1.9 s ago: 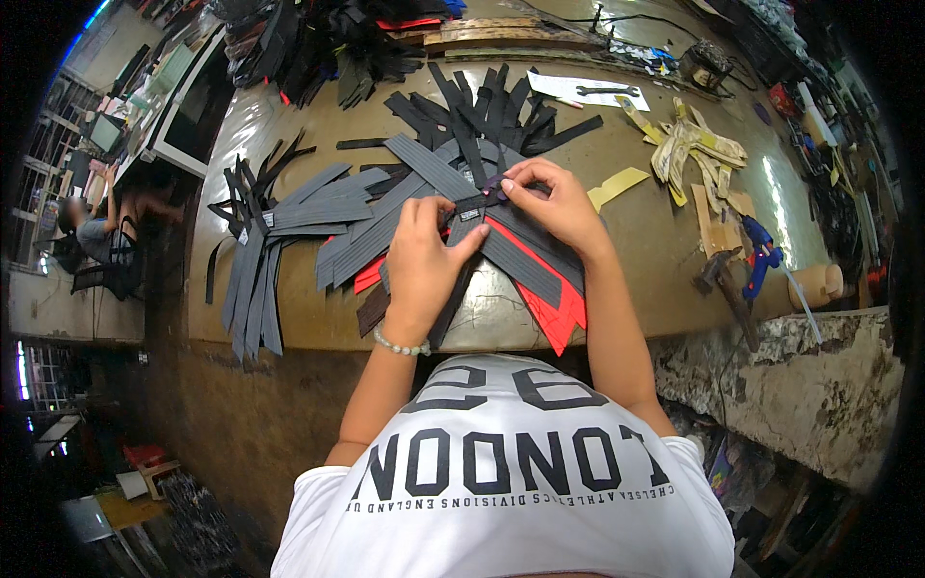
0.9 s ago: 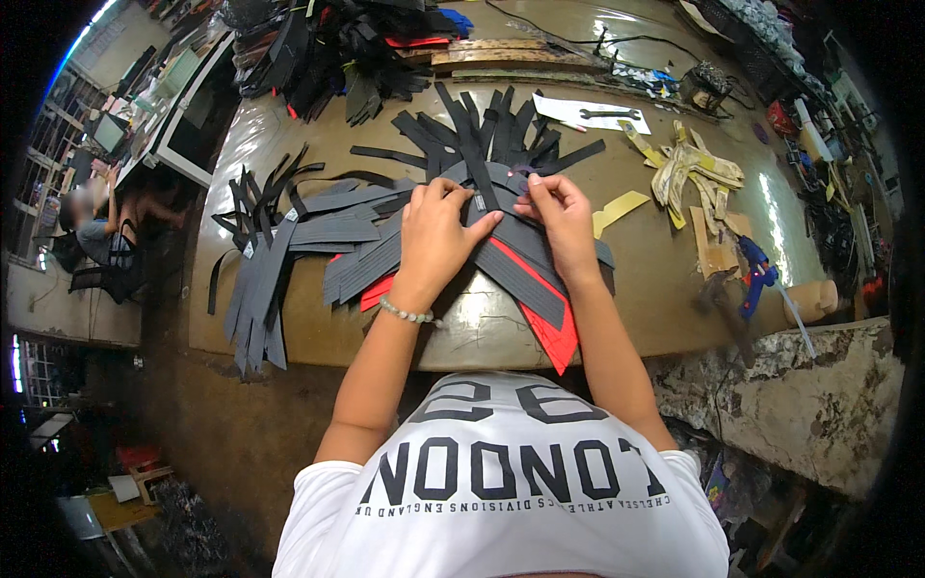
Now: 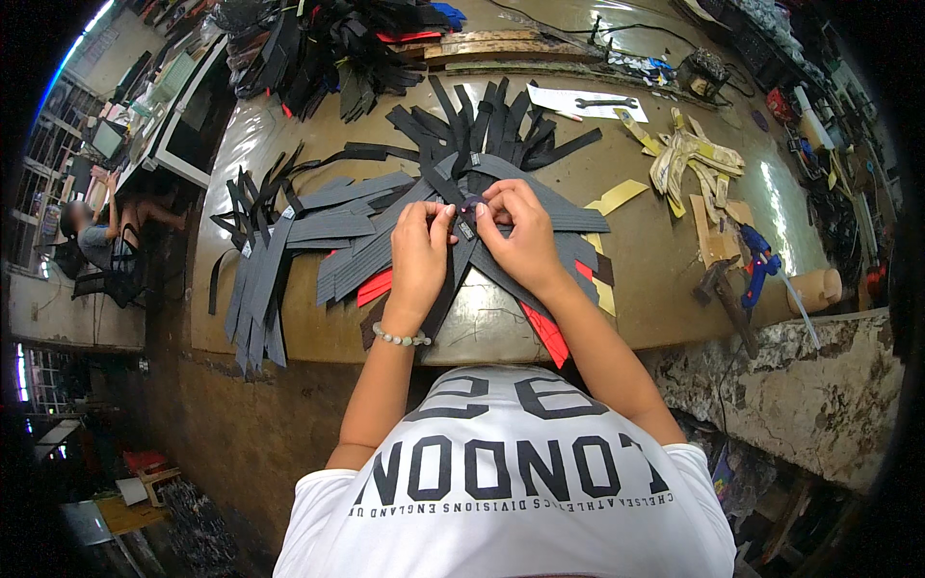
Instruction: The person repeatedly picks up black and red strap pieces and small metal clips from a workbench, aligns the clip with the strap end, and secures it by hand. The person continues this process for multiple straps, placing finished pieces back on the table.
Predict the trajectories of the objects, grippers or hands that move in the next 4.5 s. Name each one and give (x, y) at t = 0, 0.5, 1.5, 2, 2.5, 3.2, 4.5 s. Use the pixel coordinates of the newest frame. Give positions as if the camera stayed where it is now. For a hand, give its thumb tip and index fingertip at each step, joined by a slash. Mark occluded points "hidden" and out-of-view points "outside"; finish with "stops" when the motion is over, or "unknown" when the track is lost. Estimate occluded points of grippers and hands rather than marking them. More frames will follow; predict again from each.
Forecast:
small purple thread snips: (473, 205) (484, 186) (468, 194) (460, 205) (477, 181) (502, 186) (461, 198)
left hand: (449, 209)/(444, 216) (463, 234)/(456, 242) (448, 210)/(442, 211) (441, 213)/(434, 220) (454, 254)/(442, 255) (483, 224)/(480, 208) (413, 225)/(407, 223)
right hand: (479, 209)/(489, 212) (495, 186)/(497, 196) (474, 195)/(479, 199) (464, 210)/(476, 207) (485, 180)/(488, 195) (514, 185)/(514, 191) (474, 201)/(483, 200)

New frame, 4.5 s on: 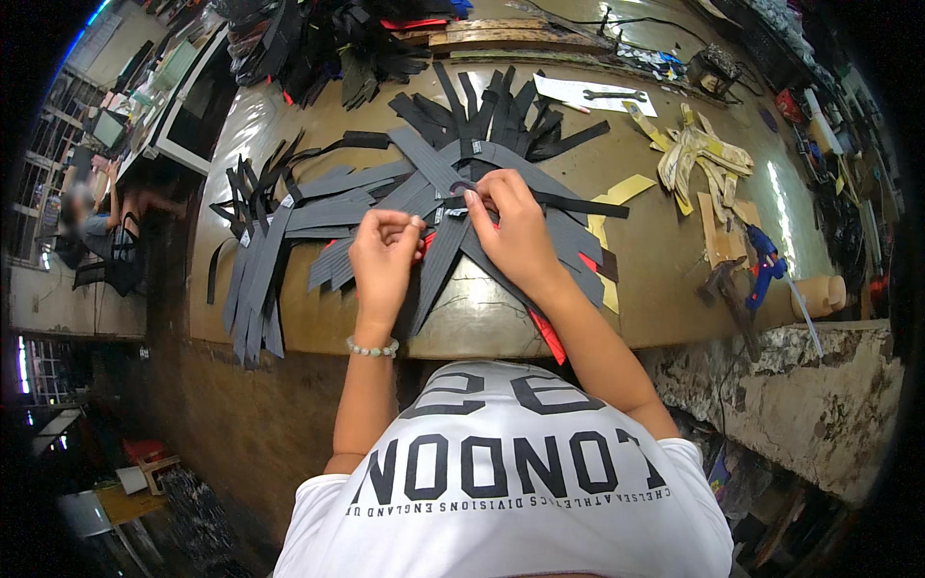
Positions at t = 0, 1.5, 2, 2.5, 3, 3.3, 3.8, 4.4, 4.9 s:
small purple thread snips: (464, 189) (538, 152) (537, 160) (554, 139) (755, 251) (736, 256) (491, 161) (463, 184) (474, 173)
gray Y-shaped sandal strap: (454, 210) (465, 207) (279, 202) (243, 224) (262, 226) stops
gray Y-shaped sandal strap: hidden (470, 151) (470, 151) (470, 151) (474, 145) (494, 124) (467, 200) (452, 201) (462, 199)
left hand: (414, 215)/(408, 214) (458, 202)/(452, 177) (314, 203)/(274, 203) (249, 234)/(221, 226) (467, 155)/(448, 138) (471, 161)/(448, 129) (460, 199)/(443, 190) (436, 178)/(432, 193) (408, 191)/(415, 201)
right hand: (476, 192)/(486, 192) (547, 161)/(533, 165) (550, 164)/(535, 166) (575, 148)/(565, 148) (749, 258)/(755, 258) (735, 257)/(743, 258) (490, 167)/(490, 173) (465, 195)/(477, 192) (477, 179)/(485, 182)

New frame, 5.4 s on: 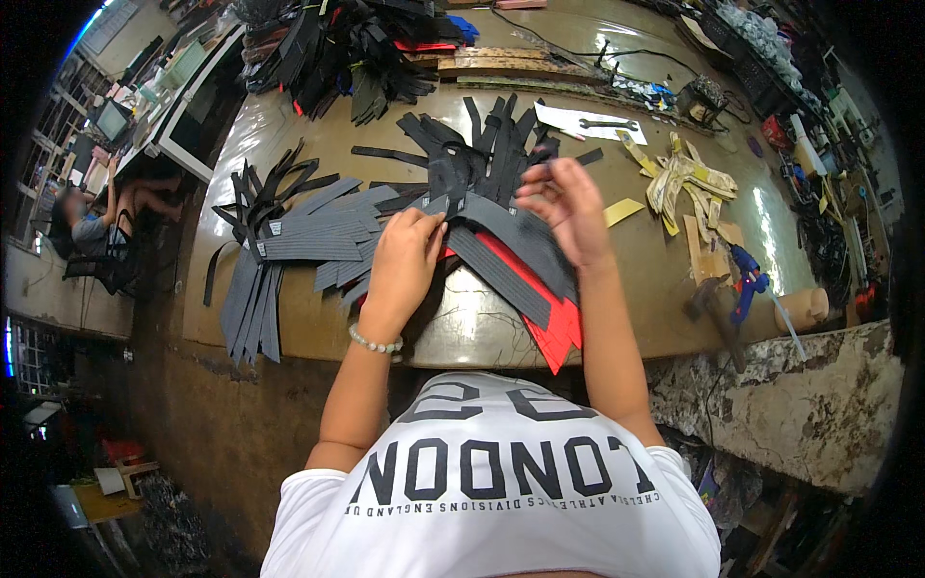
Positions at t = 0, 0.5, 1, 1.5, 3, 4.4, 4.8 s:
small purple thread snips: (543, 153) (463, 209) (454, 222) (458, 212) (510, 193) (510, 186) (570, 163)
gray Y-shaped sandal strap: (452, 207) (458, 214) (454, 217) (453, 219) (269, 226) stops
left hand: (448, 230)/(439, 214) (448, 232)/(440, 228) (441, 234)/(436, 238) (436, 233)/(434, 228) (486, 222)/(468, 208) (456, 236)/(445, 239) (470, 228)/(463, 210)
right hand: (559, 167)/(543, 169) (472, 216)/(478, 213) (462, 233)/(472, 226) (467, 219)/(475, 218) (514, 194)/(514, 202) (515, 190)/(516, 197) (582, 170)/(566, 175)

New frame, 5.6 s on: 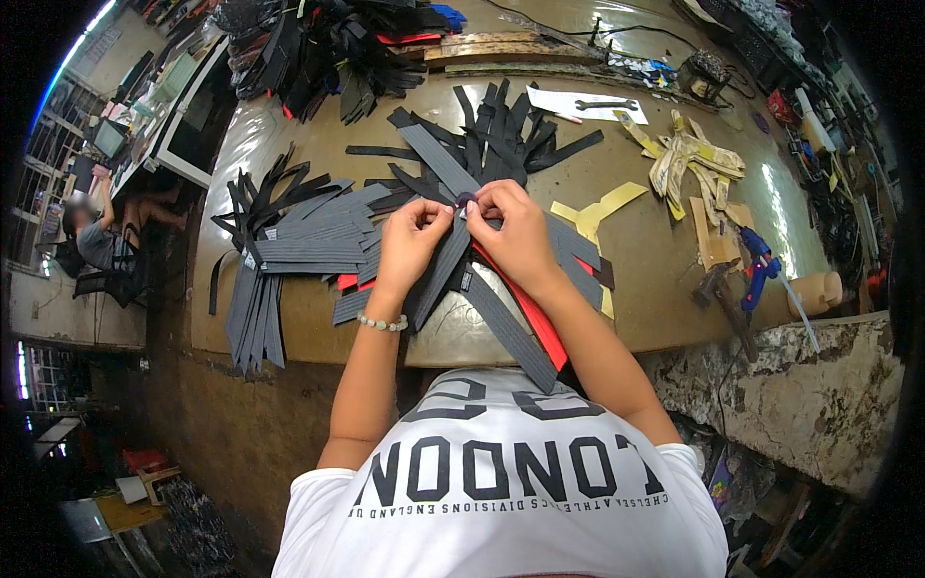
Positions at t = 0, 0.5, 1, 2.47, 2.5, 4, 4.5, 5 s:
small purple thread snips: (465, 201) (502, 172) (550, 157) (511, 184) (512, 184) (494, 205) (507, 199) (521, 183)
gray Y-shaped sandal strap: (462, 211) (472, 209) (477, 197) (271, 225) stops
left hand: (450, 210)/(446, 215) (360, 204)/(354, 204) (460, 184)/(453, 167) (484, 217)/(472, 196) (485, 215)/(474, 197) (473, 224)/(463, 209) (364, 216)/(360, 218) (470, 243)/(463, 216)
right hand: (471, 205)/(479, 205) (509, 172)/(503, 184) (566, 163)/(554, 170) (519, 185)/(514, 195) (518, 187)/(514, 197) (498, 208)/(507, 209) (511, 203)/(516, 210) (542, 182)/(533, 188)

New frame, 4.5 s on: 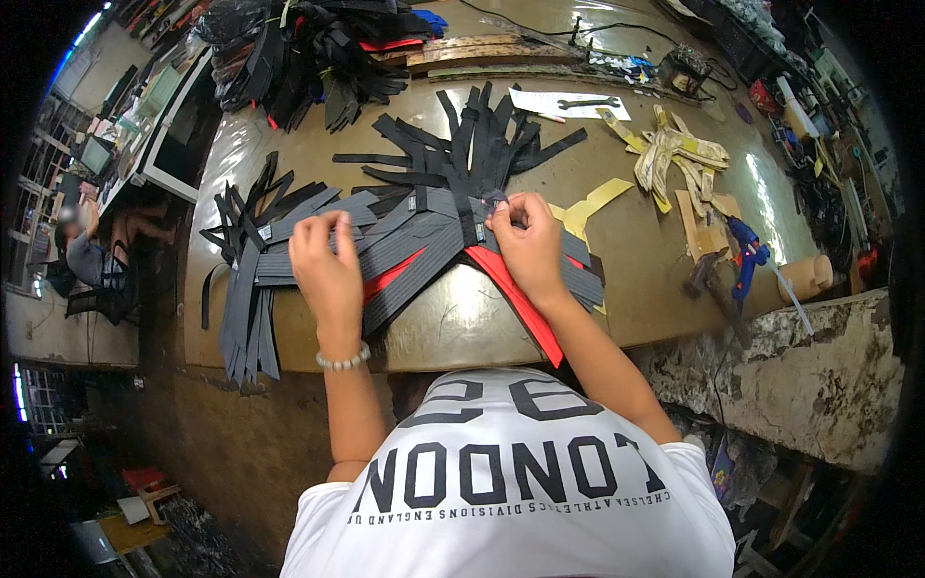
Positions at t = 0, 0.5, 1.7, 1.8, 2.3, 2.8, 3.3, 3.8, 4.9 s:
small purple thread snips: (494, 201) (507, 184) (453, 216) (453, 217) (514, 174) (515, 186) (520, 182) (506, 193) (481, 205)
gray Y-shaped sandal strap: (476, 228) (467, 225) (454, 214) (454, 214) (472, 209) (477, 200) (474, 190) (466, 198) (460, 206)
left hand: (353, 224)/(348, 225) (459, 246)/(451, 220) (442, 227)/(435, 232) (441, 227)/(435, 232) (487, 225)/(468, 197) (488, 206)/(482, 203) (487, 189)/(479, 190) (479, 203)/(475, 201) (460, 198)/(454, 203)
right hand: (498, 204)/(503, 211) (528, 182)/(520, 189) (464, 224)/(474, 222) (462, 225)/(474, 224) (524, 178)/(518, 186) (525, 184)/(521, 188) (531, 178)/(527, 184) (515, 195)/(513, 201) (486, 209)/(496, 213)

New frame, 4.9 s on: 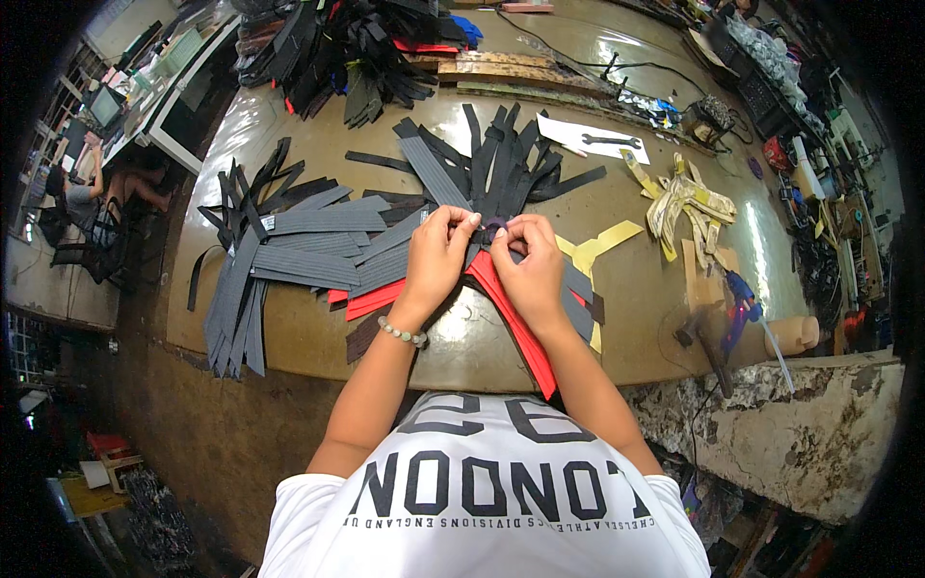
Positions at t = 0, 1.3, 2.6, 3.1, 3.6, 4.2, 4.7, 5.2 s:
small purple thread snips: (494, 228) (492, 241) (596, 254) (599, 308) (713, 339) (693, 285) (716, 293) (489, 217)
gray Y-shaped sandal strap: (474, 227) (477, 236) (477, 230) (477, 230) (477, 222) (258, 217) (245, 228) (245, 228)
gray Y-shaped sandal strap: hidden hidden hidden hidden hidden (433, 216) (466, 225) (477, 237)
left hand: (474, 218)/(467, 222) (468, 245)/(462, 245) (620, 330)/(632, 323) (554, 359)/(578, 302) (468, 218)/(472, 196) (282, 213)/(275, 196) (464, 222)/(445, 211) (472, 232)/(461, 216)
right hand: (499, 234)/(508, 239) (502, 245)/(508, 248) (599, 263)/(584, 265) (655, 291)/(646, 291) (719, 348)/(715, 339) (703, 289)/(708, 291) (717, 295)/(717, 296) (495, 219)/(496, 222)

